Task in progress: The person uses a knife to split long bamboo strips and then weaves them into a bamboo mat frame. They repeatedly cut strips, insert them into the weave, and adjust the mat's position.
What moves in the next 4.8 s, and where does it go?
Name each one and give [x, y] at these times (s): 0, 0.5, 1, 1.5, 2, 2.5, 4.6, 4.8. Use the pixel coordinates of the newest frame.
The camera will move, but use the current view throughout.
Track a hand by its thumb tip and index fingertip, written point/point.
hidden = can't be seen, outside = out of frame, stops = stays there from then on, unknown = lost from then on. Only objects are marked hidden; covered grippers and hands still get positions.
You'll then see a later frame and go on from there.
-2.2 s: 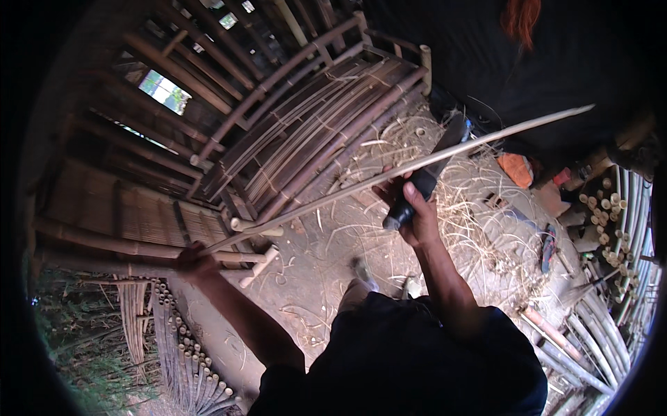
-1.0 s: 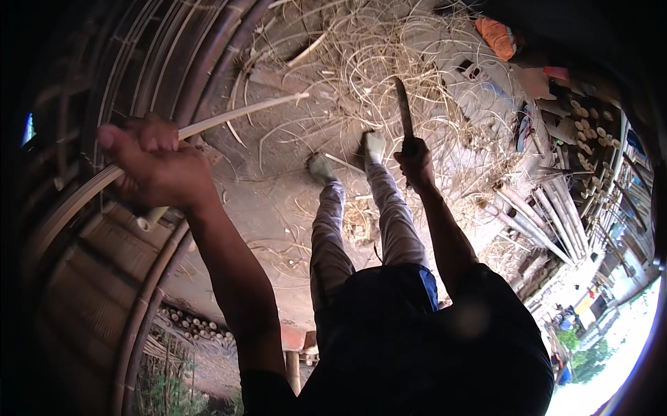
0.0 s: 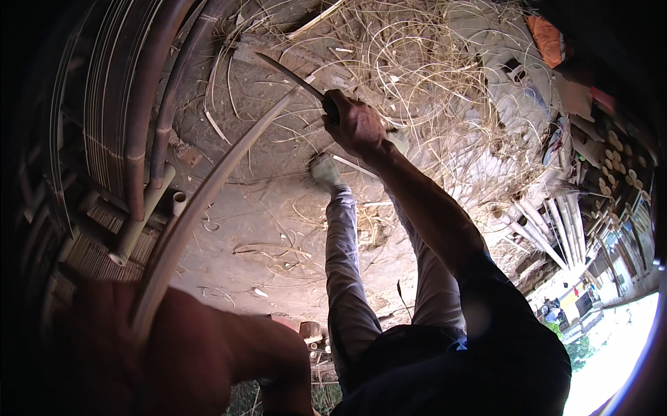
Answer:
black-handled knife: [305, 85] [298, 107] [271, 114] [435, 164] [372, 296] [118, 93] hidden hidden
narrow bamboo strip: [198, 203] [205, 197] [201, 199] [91, 402] [240, 94] [110, 261] hidden hidden
right hand: [325, 118]/[329, 100] [313, 118]/[315, 109] [309, 132]/[310, 116] [412, 219]/[421, 205] [289, 344]/[286, 293] [120, 178]/[142, 170] unknown

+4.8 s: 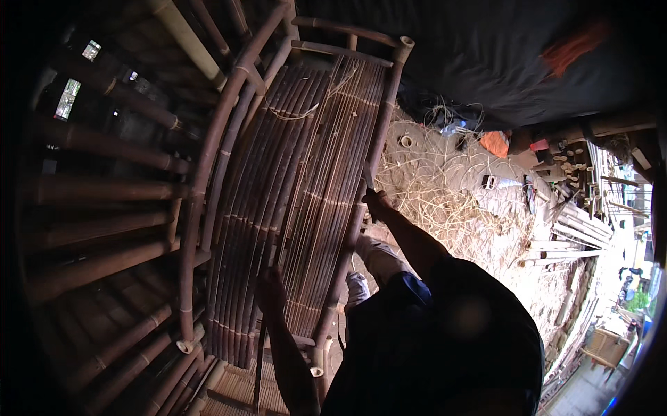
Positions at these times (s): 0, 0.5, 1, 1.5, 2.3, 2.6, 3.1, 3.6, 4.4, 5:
black-handled knife: [369, 185] [358, 160] [359, 159] [359, 159] [359, 159] [359, 159] [359, 159] [359, 159] [359, 159] [378, 150]
narrow bamboo strip: [283, 231] [295, 181] [302, 182] [309, 181] [295, 205] [296, 234] [290, 259] [276, 254] hidden hidden
thin curled bamboo shaving: [304, 113] [304, 113] [304, 113] [325, 113] hidden hidden hidden hidden hidden hidden
left hand: [275, 267]/[274, 273] [261, 286]/[263, 298] [258, 297]/[263, 306] [258, 301]/[265, 308] [277, 272]/[276, 280] [289, 269]/[279, 274] [283, 310]/[267, 318] [277, 290]/[262, 295] [291, 267]/[276, 267] [298, 258]/[278, 254]
right hand: [362, 197]/[367, 200] [352, 168]/[371, 157] [338, 93]/[335, 84] [362, 122]/[364, 122] [507, 228]/[520, 230] [321, 237]/[306, 216] [292, 250]/[293, 242] [283, 242]/[287, 233] [368, 215]/[365, 204] [374, 175]/[388, 166]

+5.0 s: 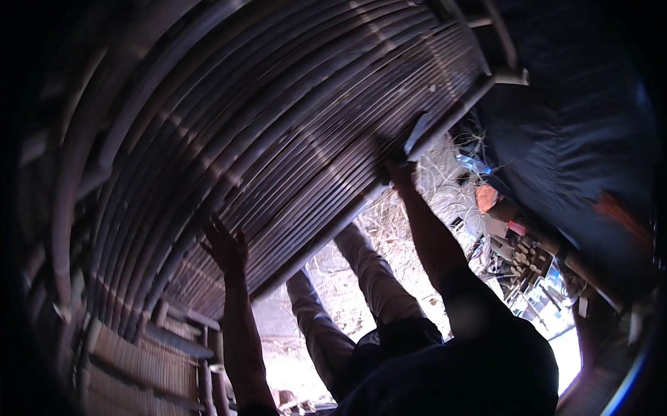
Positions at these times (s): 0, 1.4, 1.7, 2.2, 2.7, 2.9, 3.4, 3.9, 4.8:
black-handled knife: [410, 141] [438, 155] [423, 284] [406, 314] [415, 316] [435, 317] [439, 344] [463, 361] [455, 384]
wide bamboo strip: [266, 140] [266, 140] [253, 136] [168, 177] [200, 413] outside [316, 407] [405, 327] [326, 379]
left hand: [239, 228]/[213, 213] [248, 202]/[219, 204] [171, 244]/[174, 223] [140, 322]/[126, 340] unknown
right hand: [384, 163]/[402, 162] [430, 187]/[444, 171] [424, 293]/[433, 294] [403, 320]/[402, 314] [407, 311]/[403, 311] [429, 324]/[420, 322] [431, 348]/[428, 346] [446, 372]/[454, 363] [445, 387]/[455, 377]

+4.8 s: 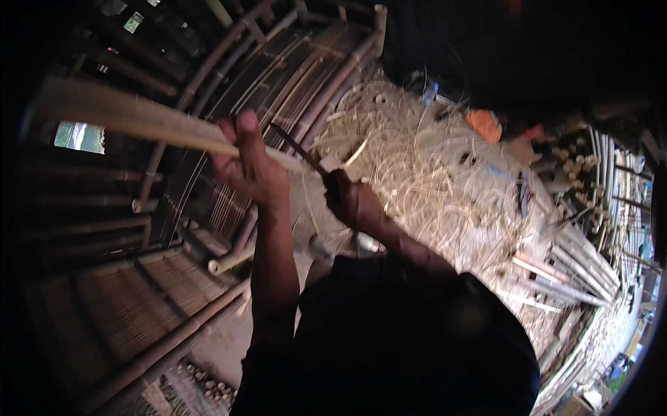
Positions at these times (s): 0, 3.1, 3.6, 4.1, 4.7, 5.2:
black-handled knife: [311, 161] [334, 192] [352, 192] [352, 191] [356, 212] [433, 241]
wide bamboo strip: [214, 138] [301, 180] hidden hidden [260, 188] [237, 291]
left hand: [247, 118]/[249, 140] [133, 181]/[147, 189] unknown
right hand: [328, 194]/[336, 175] [345, 202]/[346, 198] [359, 202]/[360, 200] [360, 203]/[361, 205] [367, 233]/[367, 224] [422, 251]/[425, 250]

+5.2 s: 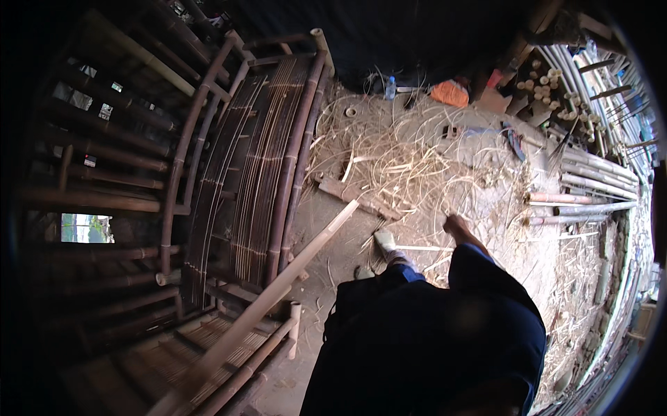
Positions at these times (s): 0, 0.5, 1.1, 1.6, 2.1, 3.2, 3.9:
black-handled knife: [446, 213] [463, 237] [482, 267] [478, 260] [468, 259] [420, 120] [423, 94]
wide bamboo strip: [273, 293] [207, 158] hidden hidden [493, 327] [518, 179] [569, 99]
left hand: [85, 351]/[93, 344] [227, 156]/[246, 159] unknown
right hand: [441, 226]/[444, 225] [457, 306]/[461, 308] [477, 272]/[477, 275] [477, 268]/[477, 270] [468, 267]/[469, 269] [451, 188]/[457, 142] [450, 143]/[451, 114]

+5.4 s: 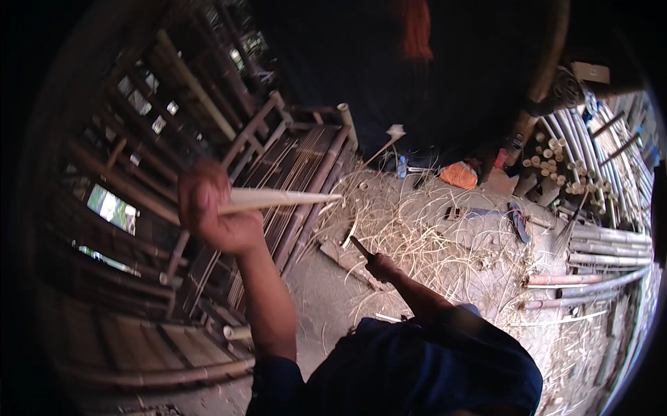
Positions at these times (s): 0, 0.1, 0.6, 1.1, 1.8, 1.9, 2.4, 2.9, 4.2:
black-handled knife: [365, 252] [364, 265] [350, 231] [351, 223] [397, 190] [404, 171] [379, 152] [364, 169] [345, 176]
wide bamboo strip: [261, 198] [256, 195] [283, 179] [286, 154] [297, 158] [306, 154] [348, 173] [359, 183] [328, 179]
left hand: [201, 189]/[212, 195] [197, 183]/[209, 188] [191, 169]/[243, 165] [178, 179]/[239, 163] [236, 104]/[271, 99] [267, 102]/[299, 104] [327, 150]/[355, 137] [335, 153]/[365, 154] [349, 99]/[351, 74]
right hand: [368, 263]/[369, 260] [369, 276]/[371, 275] [353, 257]/[356, 248] [344, 232]/[348, 228] [399, 234]/[405, 212] [403, 225]/[415, 187] [392, 231]/[405, 169] [386, 246]/[398, 177] [375, 232]/[378, 209]

